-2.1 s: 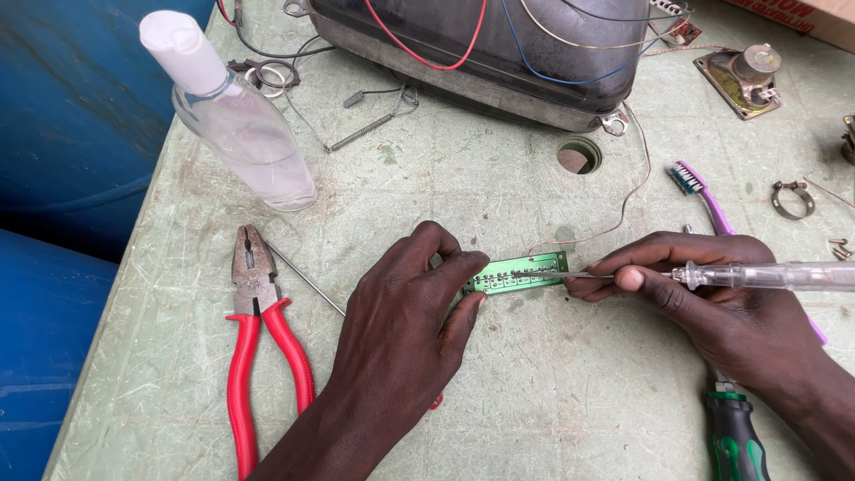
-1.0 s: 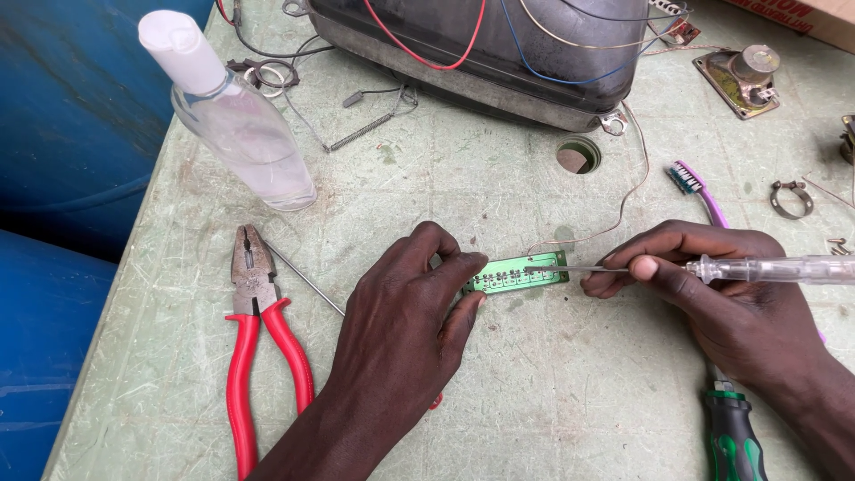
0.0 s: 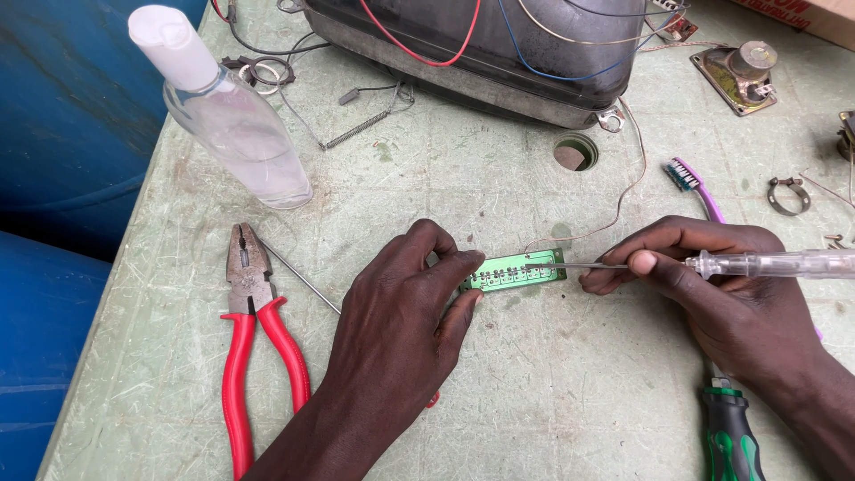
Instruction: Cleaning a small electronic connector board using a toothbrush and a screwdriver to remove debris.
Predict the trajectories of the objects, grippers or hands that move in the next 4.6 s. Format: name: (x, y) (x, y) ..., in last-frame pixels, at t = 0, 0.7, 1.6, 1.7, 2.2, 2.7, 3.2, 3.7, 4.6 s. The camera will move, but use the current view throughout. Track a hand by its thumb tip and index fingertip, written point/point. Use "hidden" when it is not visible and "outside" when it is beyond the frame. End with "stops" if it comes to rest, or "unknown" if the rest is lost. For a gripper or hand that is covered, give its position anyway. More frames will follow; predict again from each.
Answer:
clear-handled tester screwdriver: (707, 265) (705, 269) (694, 282) (690, 272) (702, 277) (704, 264) (673, 296) (735, 259) (719, 251)
right hand: (629, 257)/(608, 267) (630, 262)/(604, 277) (599, 281)/(581, 285) (572, 285)/(559, 279) (554, 279)/(551, 283) (556, 274)/(554, 282) (544, 285)/(544, 300) (579, 270)/(574, 277) (570, 272)/(568, 275)

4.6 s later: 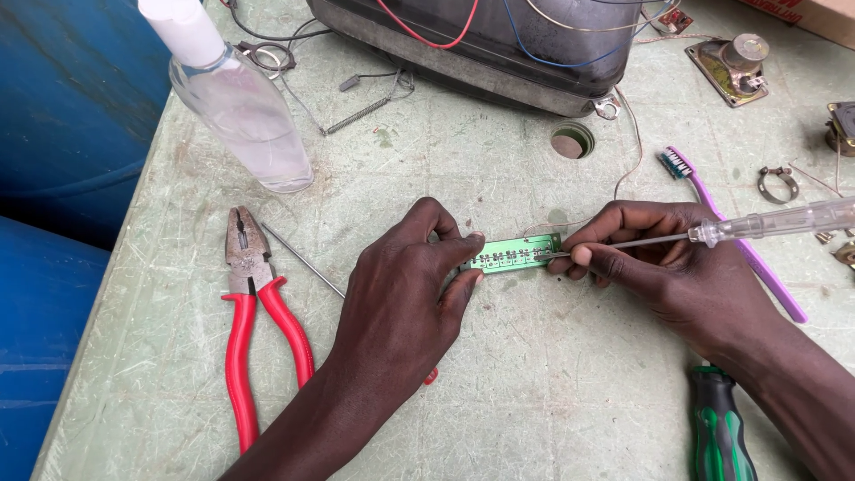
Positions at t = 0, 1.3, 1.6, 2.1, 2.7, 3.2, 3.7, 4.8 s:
clear-handled tester screwdriver: (711, 232) (730, 240) (726, 245) (739, 246) (747, 244) (737, 236) stops
right hand: (568, 254)/(565, 258) (581, 252)/(574, 255) (578, 252)/(571, 258) (591, 245)/(586, 258) (598, 245)/(592, 257) (589, 258)/(583, 262) stops

